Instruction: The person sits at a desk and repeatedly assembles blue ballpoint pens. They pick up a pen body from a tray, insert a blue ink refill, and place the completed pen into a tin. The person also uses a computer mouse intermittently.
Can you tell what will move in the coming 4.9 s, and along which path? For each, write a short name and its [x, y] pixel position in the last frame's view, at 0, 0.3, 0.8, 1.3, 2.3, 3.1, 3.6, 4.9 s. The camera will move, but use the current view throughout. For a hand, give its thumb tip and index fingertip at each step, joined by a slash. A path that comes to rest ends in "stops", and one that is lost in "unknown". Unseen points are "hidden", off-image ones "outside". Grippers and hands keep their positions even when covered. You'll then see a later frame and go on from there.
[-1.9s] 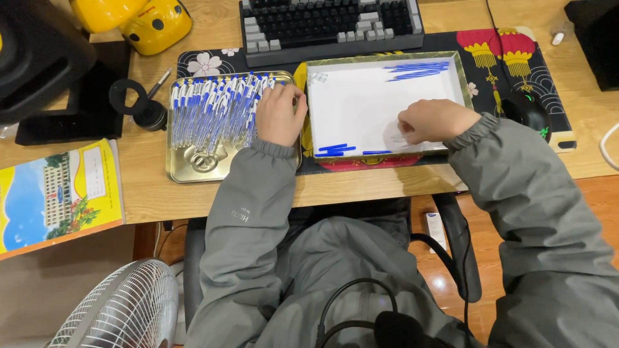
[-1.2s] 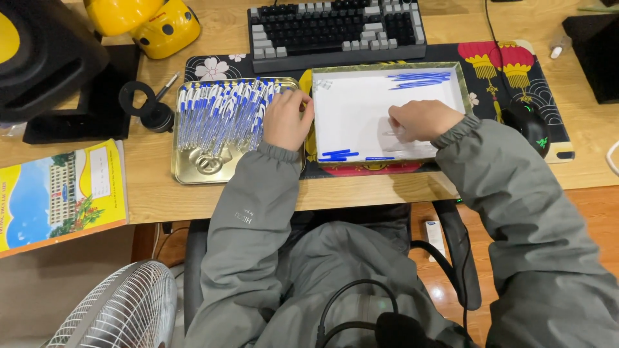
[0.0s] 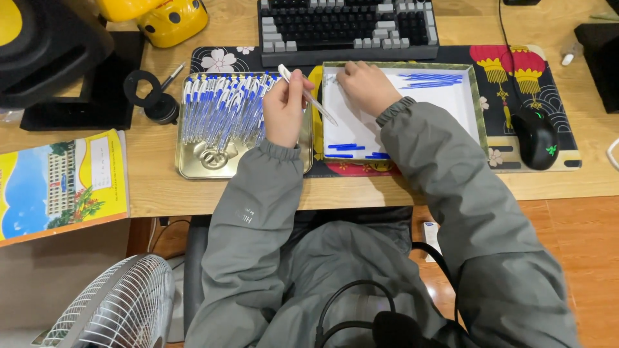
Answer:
clear pen barrel with white clip: [307, 95] [311, 97] [313, 96] [336, 106] [333, 99] [339, 86] [337, 88] [344, 97]
thin blue ink refill: hidden hidden hidden hidden hidden hidden [415, 61] [398, 73]
left hand: [298, 75]/[313, 88] [304, 77]/[318, 91] [309, 79]/[320, 94] [344, 104]/[353, 97] [343, 100]/[344, 87] [336, 102]/[338, 88] [333, 97]/[335, 89] [341, 105]/[344, 93]
right hand: [347, 83]/[344, 79] [343, 76]/[346, 83] [339, 79]/[335, 82] [350, 62]/[346, 59] [344, 87]/[344, 78] [426, 90]/[429, 93] [411, 68]/[419, 30] [386, 79]/[385, 69]

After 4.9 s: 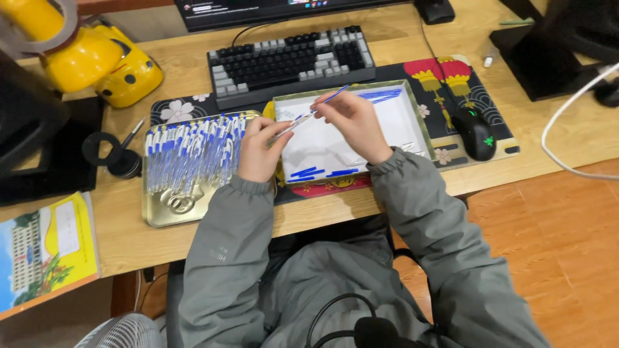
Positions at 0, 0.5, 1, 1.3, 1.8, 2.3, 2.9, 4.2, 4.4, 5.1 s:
clear pen barrel with white clip: [291, 127] [288, 124] [293, 130] [291, 130] [296, 133] [295, 134] [296, 125] [257, 114] [255, 112] [258, 119]
short blue pen plunger: hidden [303, 171] [303, 145] [335, 109] [311, 128] [307, 131] hidden hidden hidden hidden
left hand: [290, 134]/[290, 124] [289, 132]/[288, 124] [294, 137]/[294, 128] [290, 136]/[290, 127] [292, 138]/[294, 130] [293, 137]/[296, 129] [286, 135]/[292, 121] [267, 123]/[233, 95] [261, 123]/[248, 99] [270, 127]/[249, 97]
right hand: [318, 106]/[316, 99] [305, 171]/[306, 168] [303, 150]/[299, 145] [325, 109]/[321, 108] [321, 121]/[319, 121] [313, 129]/[306, 122] [382, 84]/[381, 65] [455, 122]/[476, 111] stops

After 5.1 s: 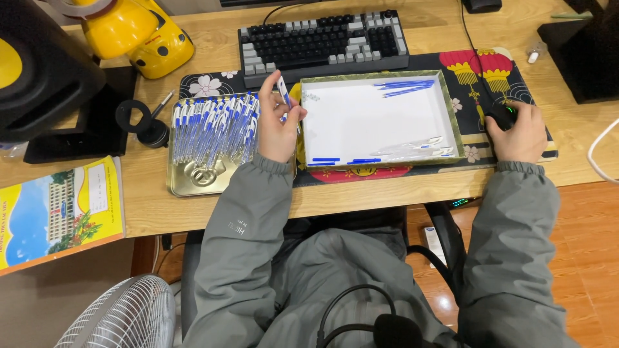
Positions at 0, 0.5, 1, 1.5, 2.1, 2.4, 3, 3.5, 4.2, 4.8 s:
clear pen barrel with white clip: [285, 97] [280, 92] [281, 97] [279, 97] [280, 98] [288, 100] [274, 90] hidden hidden hidden
left hand: [297, 106]/[278, 73] [289, 102]/[268, 68] [291, 103]/[272, 69] [286, 100]/[256, 69] [290, 101]/[263, 69] [298, 105]/[279, 71] [281, 99]/[254, 73] [262, 110]/[251, 93] [294, 123]/[297, 116] [314, 114]/[325, 128]
right hand: [489, 118]/[511, 106] [489, 119]/[513, 106] [488, 118]/[507, 104] [489, 119]/[513, 108] [485, 117]/[495, 109] [485, 119]/[502, 101] [484, 118]/[505, 102] [484, 119]/[505, 102] [404, 149]/[402, 144] [322, 147]/[313, 141]

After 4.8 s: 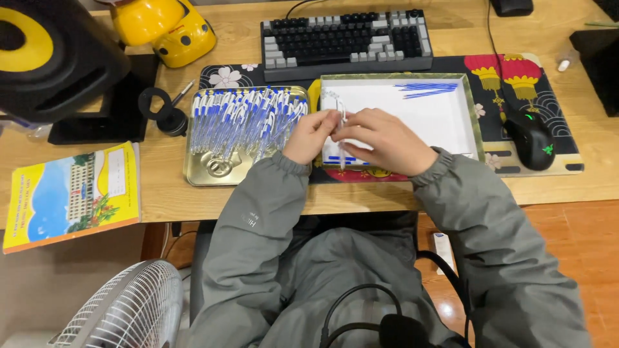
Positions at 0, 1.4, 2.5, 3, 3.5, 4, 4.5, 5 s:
clear pen barrel with white clip: [341, 133] [323, 103] [334, 109] stops
thin blue ink refill: hidden hidden hidden hidden hidden hidden [386, 98] [402, 79]
left hand: [335, 111]/[346, 126] [331, 106]/[328, 99] [339, 115]/[333, 105] [336, 113]/[333, 103] [336, 114]/[336, 106] stops
right hand: [342, 144]/[334, 138] [327, 99]/[326, 88] [358, 95]/[364, 81] [354, 97]/[360, 78] [418, 100]/[418, 96] [421, 77]/[420, 76] [394, 103]/[384, 80] [393, 86]/[389, 80]

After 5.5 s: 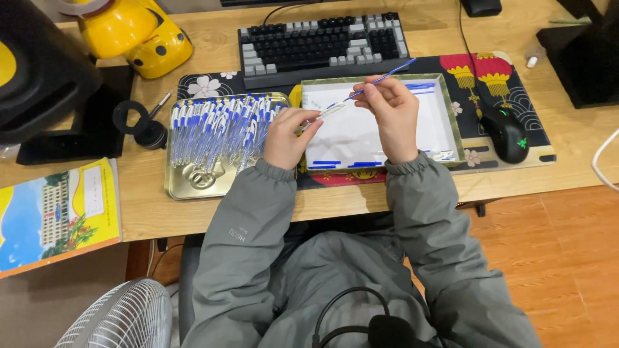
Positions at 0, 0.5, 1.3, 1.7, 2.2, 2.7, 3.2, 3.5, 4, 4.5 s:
clear pen barrel with white clip: [322, 114] [322, 122] [317, 128] stops
thin blue ink refill: [377, 80] [357, 96] hidden hidden hidden hidden hidden hidden hidden hidden
short blue pen plunger: hidden hidden hidden hidden hidden [326, 164] [339, 120] [353, 106] stops
left hand: [319, 123]/[319, 114] [323, 129]/[323, 120] [319, 133]/[318, 125] stops
right hand: [369, 86]/[366, 79] [346, 104]/[346, 103] [365, 133]/[362, 131] [375, 163]/[375, 161] [360, 162]/[360, 154] [333, 164]/[334, 159] [345, 116]/[344, 110] [362, 103]/[361, 95] stops

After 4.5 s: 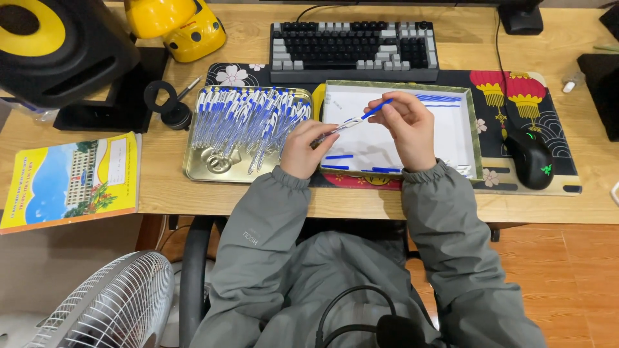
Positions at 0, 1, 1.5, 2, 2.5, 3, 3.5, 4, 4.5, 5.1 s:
clear pen barrel with white clip: [336, 130] [336, 127] [329, 121] [329, 119] [332, 121] [330, 124] [330, 121] [330, 120] [316, 113] [318, 117]
short blue pen plunger: [376, 109] [367, 120] [358, 110] hidden hidden hidden hidden hidden hidden hidden
left hand: [335, 134]/[337, 126] [330, 131]/[335, 123] [326, 127]/[325, 113] [326, 125]/[326, 115] [327, 128]/[328, 121] [326, 130]/[325, 112] [324, 126]/[324, 120] [327, 127]/[321, 119] [312, 121]/[310, 111] [316, 126]/[314, 116]
right hand: [387, 106]/[384, 95] [367, 122]/[362, 114] [371, 131]/[368, 104] [350, 146]/[349, 142] [362, 138]/[359, 109] [362, 139]/[350, 110] [345, 147]/[343, 144] [358, 140]/[357, 106] [361, 136]/[357, 113] [349, 147]/[343, 142]

